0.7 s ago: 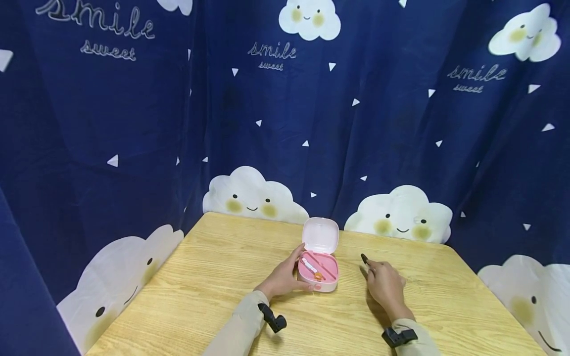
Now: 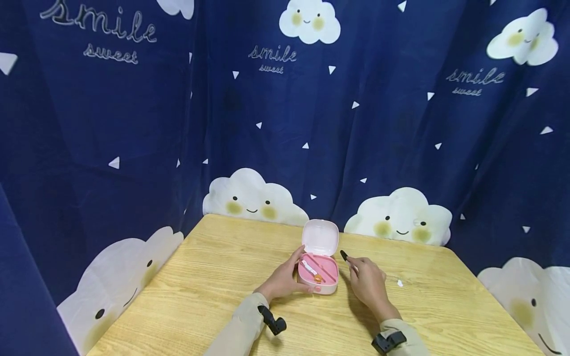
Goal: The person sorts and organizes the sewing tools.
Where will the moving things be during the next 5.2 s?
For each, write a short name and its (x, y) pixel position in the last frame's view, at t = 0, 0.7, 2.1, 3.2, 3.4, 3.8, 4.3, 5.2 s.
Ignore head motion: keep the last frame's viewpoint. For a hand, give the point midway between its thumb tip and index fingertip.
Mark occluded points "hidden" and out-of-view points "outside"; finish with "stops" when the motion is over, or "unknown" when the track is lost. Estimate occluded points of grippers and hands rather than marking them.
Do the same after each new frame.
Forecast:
white thread snips with black cap: (346, 258) (332, 259) (314, 261) stops
right hand: (351, 261) (336, 263) (319, 265) stops

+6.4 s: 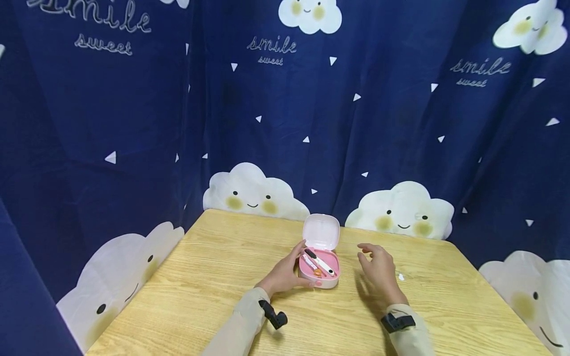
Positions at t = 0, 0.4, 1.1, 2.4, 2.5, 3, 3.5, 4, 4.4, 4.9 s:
right hand: (361, 249) (384, 249) (402, 267) (404, 273) (404, 272) (404, 271) (401, 265) (392, 258) (378, 248) (364, 246)

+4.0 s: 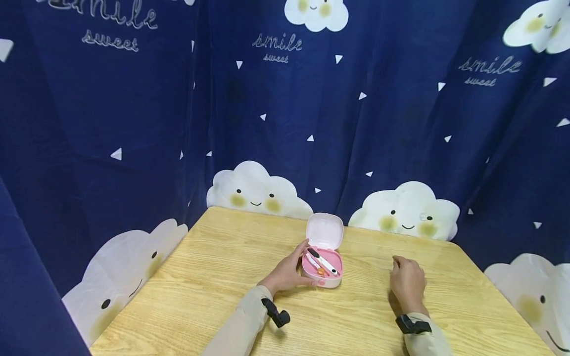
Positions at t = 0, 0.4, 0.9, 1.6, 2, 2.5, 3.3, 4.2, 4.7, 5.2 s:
right hand: (397, 259) (382, 248) (368, 246) (337, 253) (332, 257) (331, 258) (329, 258) (332, 254) (347, 242) (352, 233)

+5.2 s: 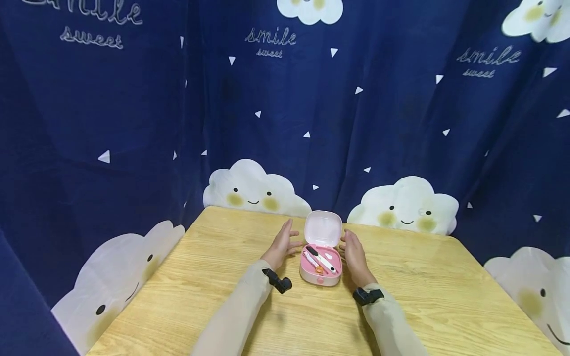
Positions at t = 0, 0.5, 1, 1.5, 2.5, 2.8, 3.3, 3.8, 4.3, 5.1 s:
left hand: (294, 219) (304, 216) (307, 217) (308, 217) (311, 223) (312, 225) (313, 228) (314, 230) (314, 234) (312, 243)
right hand: (350, 231) (348, 224) (346, 222) (346, 223) (347, 225) (346, 226) (343, 229) (343, 231) (344, 237) (342, 246)

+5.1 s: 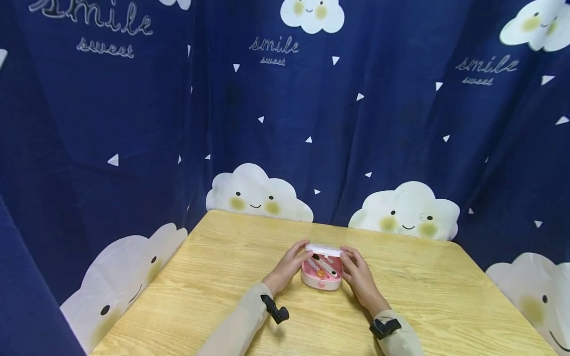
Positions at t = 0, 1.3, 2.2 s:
left hand: (314, 246) (311, 259) (311, 261)
right hand: (343, 250) (338, 263) (338, 264)

